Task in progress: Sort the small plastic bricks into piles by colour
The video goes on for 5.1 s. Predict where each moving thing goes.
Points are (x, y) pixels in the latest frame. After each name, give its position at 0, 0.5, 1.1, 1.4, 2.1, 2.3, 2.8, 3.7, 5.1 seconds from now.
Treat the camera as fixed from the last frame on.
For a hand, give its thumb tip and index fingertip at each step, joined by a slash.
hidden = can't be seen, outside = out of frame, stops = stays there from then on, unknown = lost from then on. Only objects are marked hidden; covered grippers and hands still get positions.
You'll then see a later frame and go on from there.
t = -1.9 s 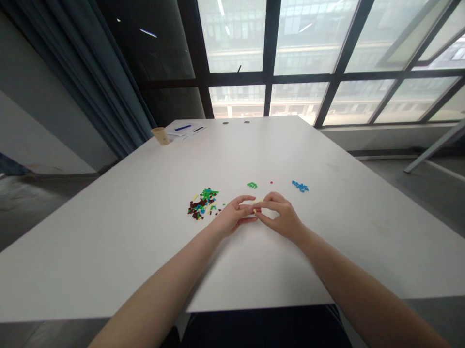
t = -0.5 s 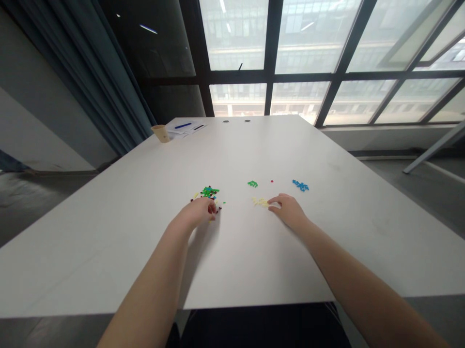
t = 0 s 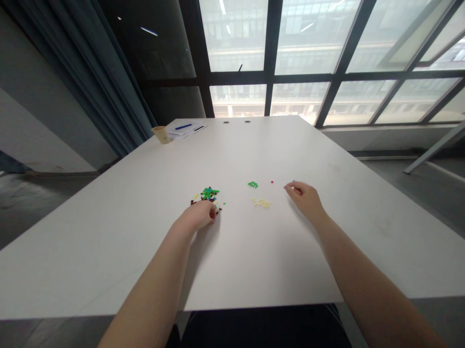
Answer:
tiny pale yellow brick: hidden hidden (255, 207) (256, 211) (256, 212) (281, 186) (287, 202) (285, 204) hidden
tiny green brick: (225, 203) (225, 203) (225, 203) (225, 203) (225, 203) (225, 203) hidden hidden (257, 206)
left hand: (210, 223)/(214, 221) (234, 214)/(236, 213) (254, 209)/(252, 200) (256, 211)/(255, 200) (256, 213)/(257, 204) (256, 208)/(255, 205) (253, 202)/(252, 203) (223, 204)/(226, 204) (257, 210)/(258, 208)
right hand: (288, 187)/(287, 191) (292, 184)/(290, 187) (276, 196)/(272, 196) (261, 212)/(255, 209) (258, 213)/(253, 211) (283, 189)/(281, 188) (288, 202)/(288, 202) (290, 191)/(296, 198) (275, 199)/(279, 206)

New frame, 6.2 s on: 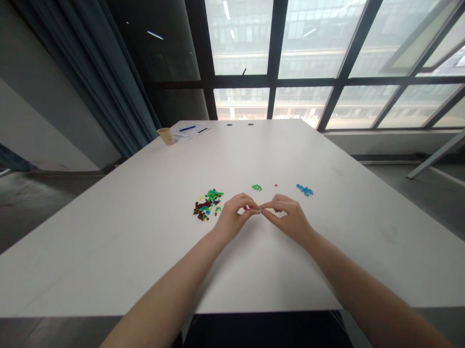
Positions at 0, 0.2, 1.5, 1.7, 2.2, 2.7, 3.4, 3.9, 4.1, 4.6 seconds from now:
small dark brown brick: hidden hidden hidden hidden hidden (261, 211) (265, 207) (317, 201) stops
left hand: (259, 209)/(259, 212) (256, 207)/(255, 209) (224, 215)/(226, 215) (226, 209)/(230, 211) (257, 212)/(262, 207) (260, 212)/(262, 202) (258, 210)/(260, 200) (227, 215)/(226, 208) (224, 215)/(227, 212) (221, 209)/(226, 205)
right hand: (264, 210)/(260, 209) (260, 208)/(258, 209) (290, 197)/(299, 208) (288, 197)/(297, 207) (284, 200)/(297, 210) (271, 210)/(272, 215) (268, 209)/(265, 208) (318, 201)/(321, 202) (316, 205)/(318, 205) (316, 204)/(316, 203)

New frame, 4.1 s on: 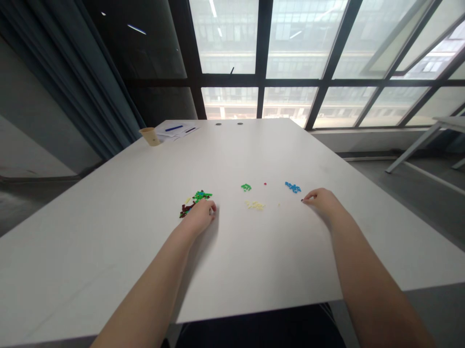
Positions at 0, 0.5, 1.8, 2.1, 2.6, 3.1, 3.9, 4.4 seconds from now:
small green brick: hidden hidden (247, 210) (248, 212) (249, 213) (268, 201) (249, 192) (248, 191)
left hand: (212, 217)/(215, 213) (209, 211)/(214, 207) (245, 212)/(246, 203) (247, 213)/(247, 202) (249, 213)/(248, 203) (221, 214)/(224, 211) (210, 208)/(211, 207) (208, 207)/(210, 207)
right hand: (304, 202)/(305, 201) (304, 201)/(304, 200) (257, 213)/(251, 212) (252, 214)/(249, 212) (252, 213)/(250, 213) (270, 204)/(266, 202) (253, 193)/(251, 194) (253, 192)/(250, 192)

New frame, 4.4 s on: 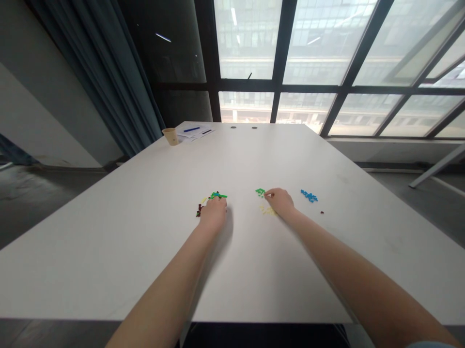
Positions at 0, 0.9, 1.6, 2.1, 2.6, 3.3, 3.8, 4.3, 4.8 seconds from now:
pale yellow brick: hidden hidden (267, 222) (266, 222) (282, 215) (276, 217) (271, 216) stops
left hand: (224, 208)/(225, 209) (224, 205)/(224, 208) (263, 219)/(266, 221) (265, 222)/(264, 222) (263, 219)/(261, 224) (248, 207)/(246, 212) (234, 198)/(231, 202) (220, 218)/(223, 216) (220, 216)/(223, 216)
right hand: (267, 197)/(265, 196) (285, 202)/(279, 200) (271, 225)/(270, 229) (268, 224)/(268, 224) (283, 217)/(283, 216) (277, 218)/(277, 219) (272, 216)/(271, 217) (294, 198)/(294, 203) (278, 217)/(278, 221)

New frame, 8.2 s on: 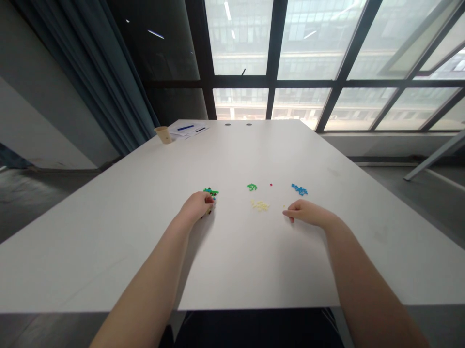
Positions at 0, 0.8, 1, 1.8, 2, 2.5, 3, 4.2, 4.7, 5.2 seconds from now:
pale yellow brick: hidden (231, 199) (244, 199) (255, 208) (269, 197) (264, 209) stops
small dark brown brick: hidden hidden hidden hidden hidden hidden hidden (221, 195) (222, 194) (246, 200)
left hand: (212, 205)/(214, 205) (230, 199)/(229, 199) (242, 199)/(243, 201) (254, 209)/(255, 210) (252, 206)/(251, 205) (250, 208)/(249, 207) (218, 197)/(219, 197) (214, 196)/(218, 194) (221, 197)/(225, 196) (242, 202)/(244, 191)
right hand: (283, 214)/(293, 223) (280, 209)/(289, 219) (270, 202)/(269, 206) (258, 209)/(252, 211) (271, 199)/(268, 199) (267, 209)/(264, 210) (281, 200)/(277, 200) (281, 203)/(277, 204) (279, 203)/(274, 205) (273, 205)/(268, 205)

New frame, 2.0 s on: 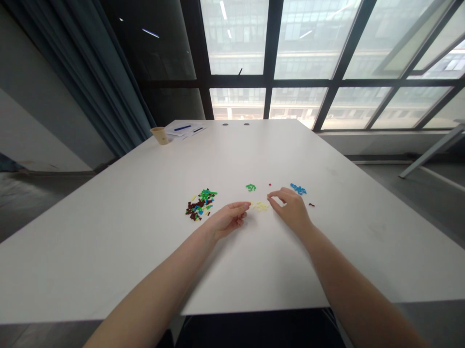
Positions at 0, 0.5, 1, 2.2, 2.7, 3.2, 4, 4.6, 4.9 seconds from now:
pale yellow brick: (268, 198) (264, 210) (263, 211) (263, 211) (263, 211) (263, 211) hidden hidden hidden
small dark brown brick: hidden hidden hidden (220, 196) (220, 196) (245, 202) (254, 210) (312, 208) (312, 208)
left hand: (251, 207)/(250, 206) (249, 209)/(248, 208) (217, 198)/(218, 199) (212, 198)/(217, 195) (220, 198)/(223, 197) (241, 204)/(243, 192) (250, 212)/(250, 209) (247, 208)/(249, 199) (244, 207)/(247, 197)
right hand: (270, 200)/(267, 200) (266, 210)/(263, 211) (281, 201)/(276, 200) (280, 203)/(276, 205) (278, 204)/(273, 206) (273, 206)/(267, 206) (259, 212)/(255, 213) (313, 207)/(315, 208) (314, 207)/(316, 208)

